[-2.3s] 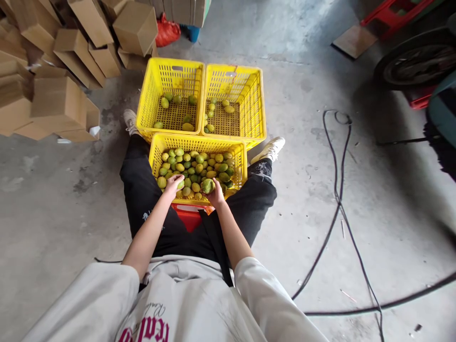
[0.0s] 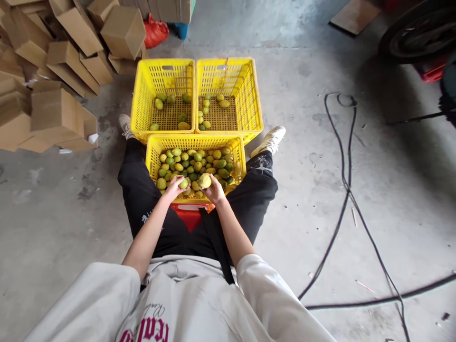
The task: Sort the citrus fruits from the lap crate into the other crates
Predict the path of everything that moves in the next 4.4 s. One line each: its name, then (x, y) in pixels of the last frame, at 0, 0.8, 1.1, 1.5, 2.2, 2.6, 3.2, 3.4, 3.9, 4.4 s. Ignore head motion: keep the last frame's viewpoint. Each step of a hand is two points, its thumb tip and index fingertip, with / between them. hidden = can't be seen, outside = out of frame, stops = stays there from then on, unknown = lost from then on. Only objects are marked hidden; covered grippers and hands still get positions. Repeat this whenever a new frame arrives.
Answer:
left hand: (185, 177)/(182, 177) (176, 176)/(173, 178) (183, 178)/(180, 179) (177, 179)/(180, 178) (180, 178)/(179, 179) (188, 181)/(182, 183) (186, 180)/(185, 181) (187, 179)/(183, 181) (180, 177)/(180, 176) (179, 176)/(182, 179)

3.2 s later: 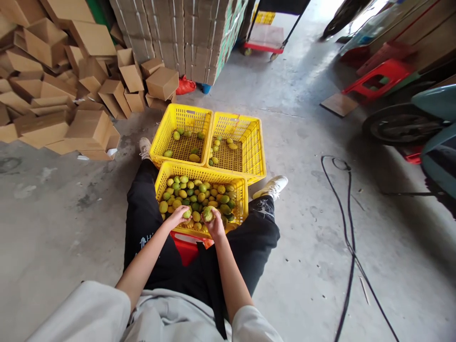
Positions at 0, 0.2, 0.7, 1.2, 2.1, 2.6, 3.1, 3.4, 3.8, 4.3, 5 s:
left hand: (190, 207)/(188, 208) (191, 206)/(187, 207) (185, 202)/(185, 201) (184, 201)/(186, 204) (186, 204)/(188, 205) (191, 207)/(183, 204) (182, 201)/(183, 203) (192, 206)/(185, 206) (186, 206)/(184, 212) (194, 200)/(190, 203) (189, 213)/(185, 210)
right hand: (213, 210)/(214, 209) (209, 209)/(213, 208) (212, 211)/(211, 210) (212, 209)/(210, 208) (213, 209)/(213, 206) (210, 211)/(212, 208) (217, 210)/(215, 208) (214, 208)/(214, 206) (216, 198)/(213, 202) (203, 208)/(203, 209) (209, 213)/(209, 213)

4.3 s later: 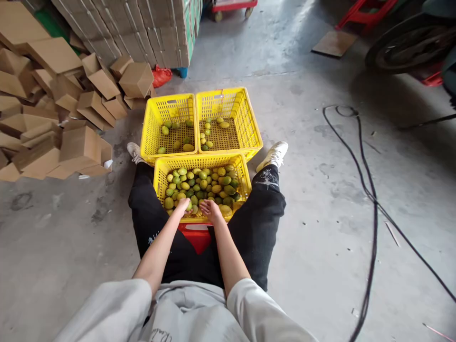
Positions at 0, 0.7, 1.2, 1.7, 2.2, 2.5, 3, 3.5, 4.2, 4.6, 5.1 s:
small green citrus fruit with yellowish side: hidden hidden hidden hidden hidden hidden hidden hidden (202, 196) (196, 198) (173, 204)
large yellow citrus fruit: hidden hidden hidden hidden hidden hidden hidden hidden hidden (213, 198) (228, 206)
left hand: (195, 193)/(191, 196) (192, 206)/(188, 204) (192, 218)/(191, 217) (195, 215)/(194, 213) (197, 212)/(196, 210) (196, 212)/(196, 210) (196, 212)/(195, 211) (205, 199)/(200, 196) (205, 198)/(200, 194) (196, 196)/(200, 196) (169, 199)/(176, 197)
right hand: (206, 198)/(206, 199) (214, 202)/(213, 201) (213, 205)/(210, 204) (224, 201)/(224, 201) (216, 204)/(219, 203) (232, 212)/(238, 209) (223, 221)/(228, 216) (216, 218)/(220, 214) (216, 215)/(220, 213) (210, 185)/(206, 192) (237, 197)/(224, 193)

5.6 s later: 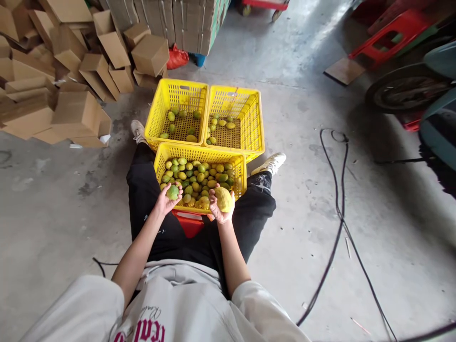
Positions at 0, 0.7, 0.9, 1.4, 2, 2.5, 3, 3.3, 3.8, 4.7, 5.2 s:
large yellow citrus fruit: (224, 199) (214, 195) (210, 193) (213, 193) (209, 194) (204, 197) (206, 197) stops
right hand: (228, 190)/(218, 185) (220, 188)/(214, 183) (216, 189)/(210, 185) (215, 188)/(211, 188) (213, 190)/(209, 188) (210, 189)/(204, 189) (207, 190)/(204, 190) (214, 189)/(206, 187) (208, 188)/(204, 189) stops

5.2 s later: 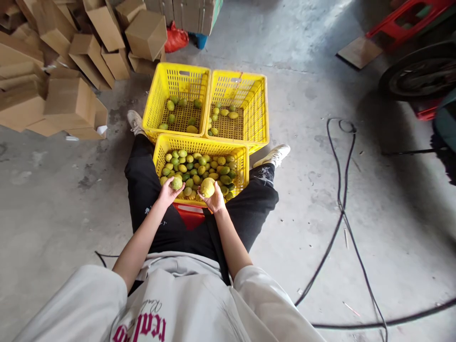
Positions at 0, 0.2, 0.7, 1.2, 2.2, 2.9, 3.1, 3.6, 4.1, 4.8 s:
left hand: (173, 177)/(174, 177) (177, 179)/(177, 181) (176, 179)/(180, 178) (181, 179)/(181, 181) (179, 179)/(182, 179) (185, 181)/(183, 183) stops

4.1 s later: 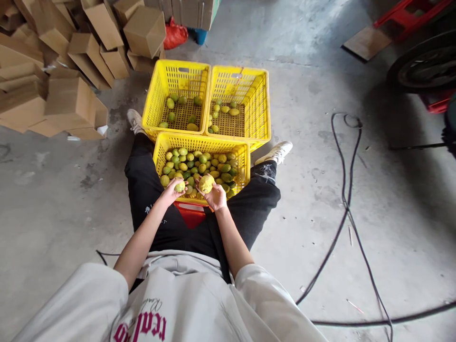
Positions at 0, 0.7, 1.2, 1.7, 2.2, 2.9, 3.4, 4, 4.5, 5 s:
small green citrus fruit with yellowish side: (180, 186) (181, 187) (186, 190) (186, 191) (186, 190) (185, 194) (187, 192) (184, 187) (176, 186) (183, 189)
left hand: (183, 180)/(181, 179) (184, 180)/(182, 181) (188, 185)/(185, 183) (187, 185)/(190, 184) (193, 187)/(187, 184) (194, 188)/(189, 188) (193, 185)/(191, 186) (188, 179)/(186, 182) (176, 181)/(176, 181) (183, 177)/(184, 180)

